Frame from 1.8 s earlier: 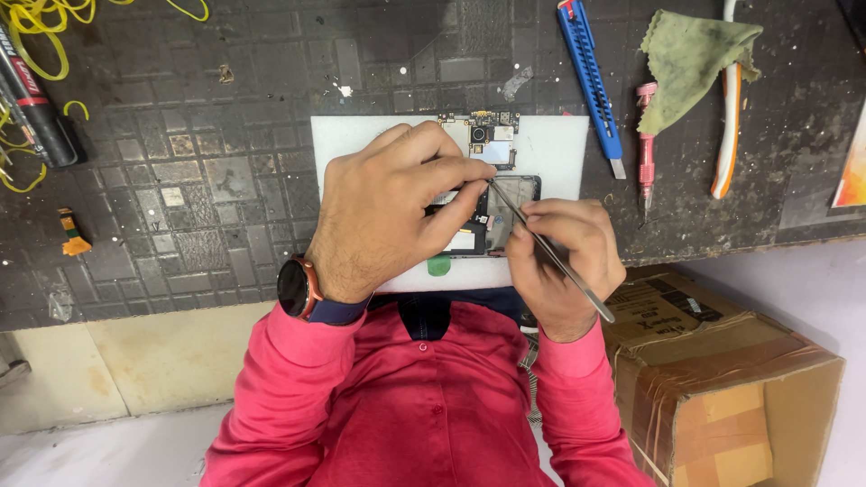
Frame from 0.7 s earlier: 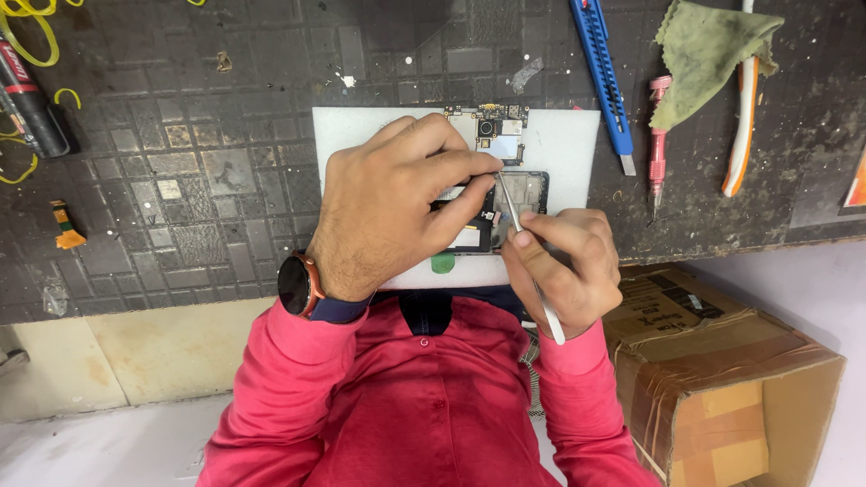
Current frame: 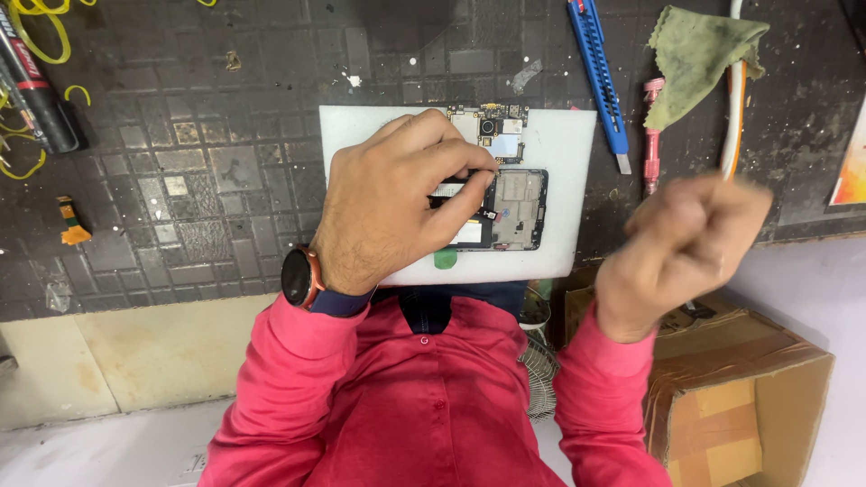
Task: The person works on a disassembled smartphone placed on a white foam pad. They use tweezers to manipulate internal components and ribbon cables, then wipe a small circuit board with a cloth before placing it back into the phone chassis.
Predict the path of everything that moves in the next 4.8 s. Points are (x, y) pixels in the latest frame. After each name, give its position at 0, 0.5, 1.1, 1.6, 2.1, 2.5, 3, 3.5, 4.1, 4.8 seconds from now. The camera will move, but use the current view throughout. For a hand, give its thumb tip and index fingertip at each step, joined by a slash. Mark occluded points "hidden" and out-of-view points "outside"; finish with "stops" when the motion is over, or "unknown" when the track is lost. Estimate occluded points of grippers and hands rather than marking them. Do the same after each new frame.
metal tweezers: (638, 223) (659, 74) (665, 108) stops
small circuit board: (492, 133) (492, 133) (491, 135) (503, 135) (569, 129) (561, 193) (532, 212) (532, 208) (526, 208) (523, 208)
right hand: (670, 185)/(667, 190) (673, 112)/(691, 87) (489, 162)/(484, 103) (505, 155)/(516, 116) (557, 150)/(603, 78) (552, 208)/(581, 149) (521, 230)/(543, 171) (523, 224)/(542, 169) (524, 218)/(531, 163) (524, 215)/(525, 169)

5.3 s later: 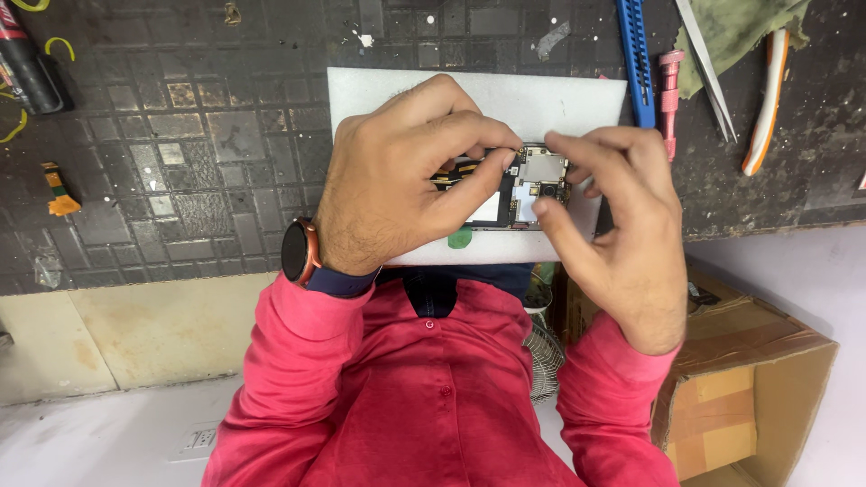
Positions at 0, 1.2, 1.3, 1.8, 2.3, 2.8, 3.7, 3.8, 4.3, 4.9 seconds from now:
open smartphone chassis: (482, 189) (484, 189) (485, 190) (485, 188) (487, 186) (489, 185) (487, 187) (488, 187) (492, 186) (505, 192)
left hand: (507, 156)/(509, 139) (509, 155)/(508, 143) (510, 158)/(509, 145) (511, 161)/(514, 146) (523, 215)/(537, 181) (528, 217)/(538, 181) (524, 216)/(533, 183) (528, 214)/(529, 185) (522, 242)/(580, 139) (522, 235)/(564, 143)
right hand: (544, 203)/(557, 139) (551, 235)/(570, 152) (549, 235)/(569, 153) (541, 244)/(567, 151) (540, 242)/(576, 146) (563, 223)/(573, 153) (564, 212)/(576, 148) (564, 215)/(578, 148) (568, 211)/(583, 147) (591, 199)/(605, 164)

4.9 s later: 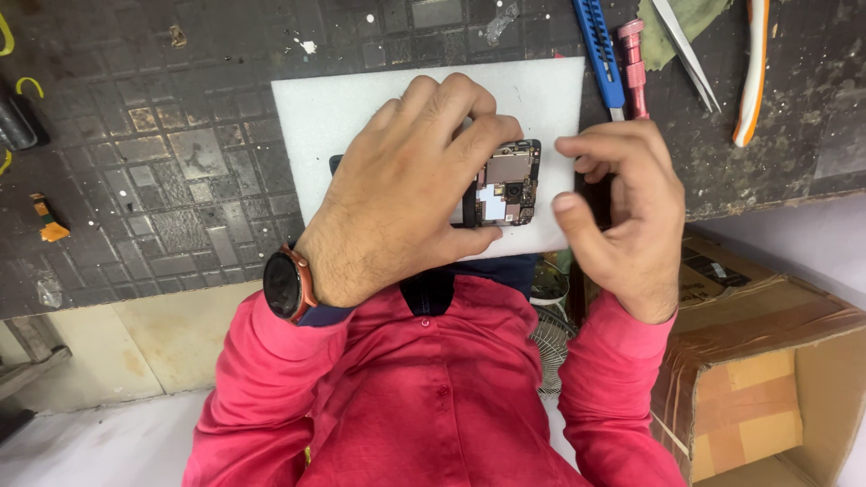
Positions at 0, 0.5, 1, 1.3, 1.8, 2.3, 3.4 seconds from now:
small circuit board: (507, 184) (500, 204) (459, 220) (466, 217) (445, 229) (415, 267) (417, 255)
open smartphone chassis: (463, 188) (459, 205) (429, 215) (432, 213) (415, 223) (392, 262) (393, 254)
left hand: (487, 230)/(509, 132) (496, 249)/(506, 141) (473, 275)/(465, 157) (479, 266)/(469, 152) (474, 277)/(456, 174) (444, 298)/(432, 260) (441, 293)/(437, 247)
right hand: (556, 187)/(567, 149) (601, 171)/(587, 165) (597, 167)/(585, 160) (553, 277)/(578, 206) (483, 272)/(508, 239) (443, 303)/(475, 273) (464, 292)/(483, 274)

